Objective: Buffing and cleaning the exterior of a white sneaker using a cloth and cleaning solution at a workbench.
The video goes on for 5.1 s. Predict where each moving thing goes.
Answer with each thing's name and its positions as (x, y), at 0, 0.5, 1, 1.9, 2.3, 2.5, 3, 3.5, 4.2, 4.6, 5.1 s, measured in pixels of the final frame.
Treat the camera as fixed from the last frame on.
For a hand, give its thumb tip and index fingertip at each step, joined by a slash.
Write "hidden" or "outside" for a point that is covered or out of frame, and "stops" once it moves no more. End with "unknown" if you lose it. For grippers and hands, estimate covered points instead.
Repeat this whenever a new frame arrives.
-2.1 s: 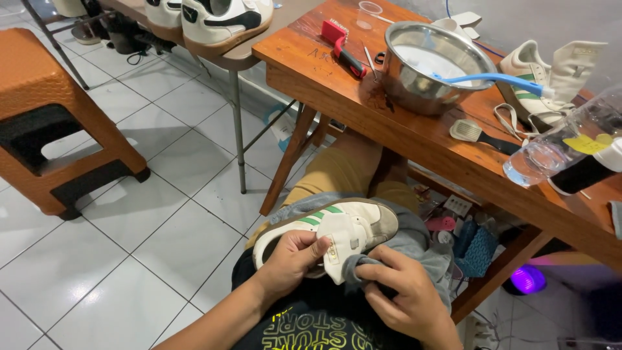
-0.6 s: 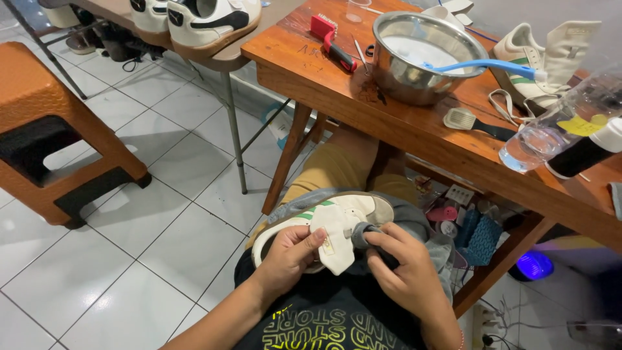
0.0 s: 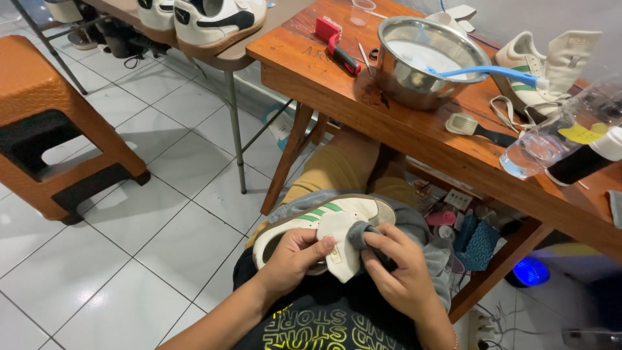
left hand: (333, 240)/(337, 253) (331, 240)/(337, 254) (328, 234)/(332, 252) (324, 229)/(337, 240) (324, 228)/(337, 240) (323, 228)/(333, 241) (328, 240)/(333, 246) (328, 237)/(333, 246) (328, 237)/(333, 245) (328, 237)/(327, 250) (327, 237)/(336, 240)
right hand: (365, 248)/(361, 243) (376, 238)/(372, 229) (371, 240)/(368, 227) (366, 250)/(361, 241) (358, 270)/(353, 265) (366, 253)/(363, 247) (353, 270)/(350, 263) (361, 267)/(354, 263) (364, 266)/(355, 263) (358, 272)/(349, 271) (370, 262)/(365, 261)

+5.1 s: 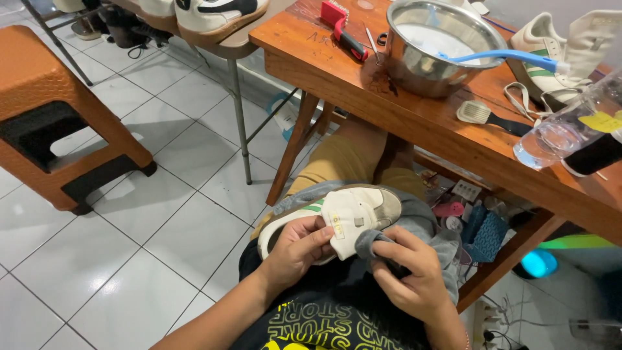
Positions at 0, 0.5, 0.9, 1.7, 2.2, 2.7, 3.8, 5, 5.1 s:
left hand: (331, 230)/(341, 232) (339, 240)/(328, 253) (338, 239)/(333, 248) (320, 231)/(340, 223) (317, 226)/(339, 213) (311, 224)/(336, 204) (319, 242)/(335, 241) (322, 240)/(320, 263) (313, 211)/(329, 263)
right hand: (376, 255)/(371, 254) (358, 264)/(354, 258) (357, 264)/(353, 261) (379, 234)/(375, 218) (372, 241)/(366, 234) (376, 232)/(370, 223) (370, 235)/(370, 217) (382, 227)/(379, 220) (381, 226)/(377, 217)

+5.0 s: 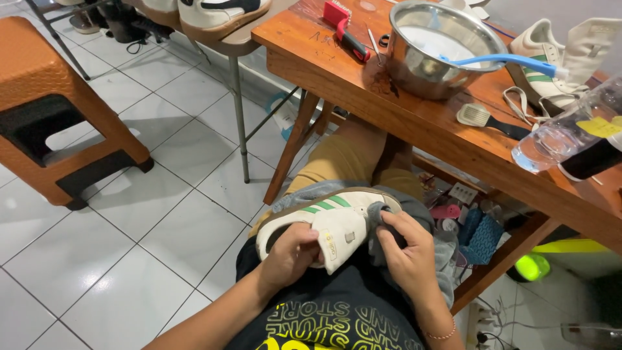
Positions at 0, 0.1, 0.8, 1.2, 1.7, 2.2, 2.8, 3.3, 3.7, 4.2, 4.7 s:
white sneaker with green stripes: (328, 222) (328, 220) (329, 218) (329, 218) (326, 217) (323, 208) (391, 187) (388, 205) (378, 202) stops
grey cloth: (408, 220) (408, 220) (404, 226) (414, 219) (399, 227) (415, 247) (469, 255) (453, 259) (431, 240) (426, 224) (424, 229)
left hand: (321, 239)/(318, 261) (313, 210)/(327, 261) (337, 246)/(357, 215) (343, 245)/(360, 209) (347, 247)/(357, 203) (354, 252)/(360, 197) (359, 208)/(412, 210) (336, 169)/(407, 169) (336, 174)/(397, 180) (341, 174)/(401, 177) (351, 183)/(397, 184)
right hand: (381, 227)/(377, 220) (380, 226)/(376, 217) (394, 225)/(394, 214) (375, 230)/(371, 219) (396, 227)/(392, 220) (455, 252)/(440, 233) (506, 269)/(502, 253) (472, 256)/(471, 239) (421, 245)/(446, 230) (415, 222)/(432, 209) (432, 219)/(442, 207)

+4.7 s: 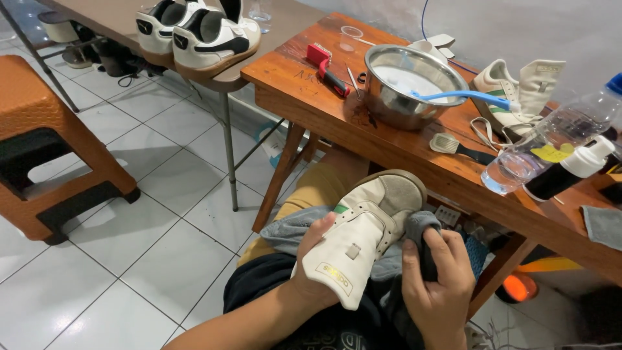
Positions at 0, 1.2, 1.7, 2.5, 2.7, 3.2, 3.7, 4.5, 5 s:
white sneaker with green stripes: (360, 231) (361, 235) (357, 225) (358, 226) (359, 229) (351, 221) (357, 225) (354, 221) (336, 217)
grey cloth: (403, 253) (405, 250) (393, 250) (393, 250) (395, 251) (388, 241) (397, 244) (390, 250) (411, 246)
left hand: (333, 211)/(376, 211) (343, 235)/(377, 229) (331, 223)/(366, 216) (336, 219)/(370, 220) (339, 226)/(369, 222) (327, 212)/(363, 212) (332, 217)/(366, 217) (324, 214)/(361, 212) (304, 232)/(346, 232)
right hand: (410, 243)/(418, 232) (400, 244)/(410, 236) (396, 245)/(400, 238) (396, 248)/(396, 237) (394, 247)/(397, 234) (384, 246)/(387, 228) (393, 248)/(398, 230) (405, 248)/(406, 237) (418, 242)/(437, 219)

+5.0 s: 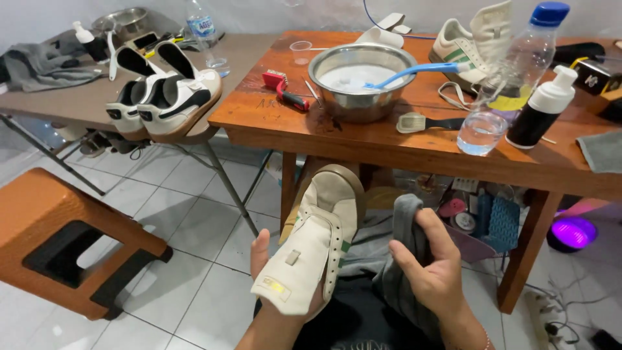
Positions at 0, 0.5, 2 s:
white sneaker with green stripes: (317, 238) (368, 278) (358, 265)
grey cloth: (389, 248) (389, 221) (412, 270)
left hand: (288, 262)/(332, 249) (317, 284)/(389, 298) (358, 282)/(370, 247)
right hand: (395, 242)/(407, 214) (454, 302)/(419, 200) (416, 238)/(444, 194)

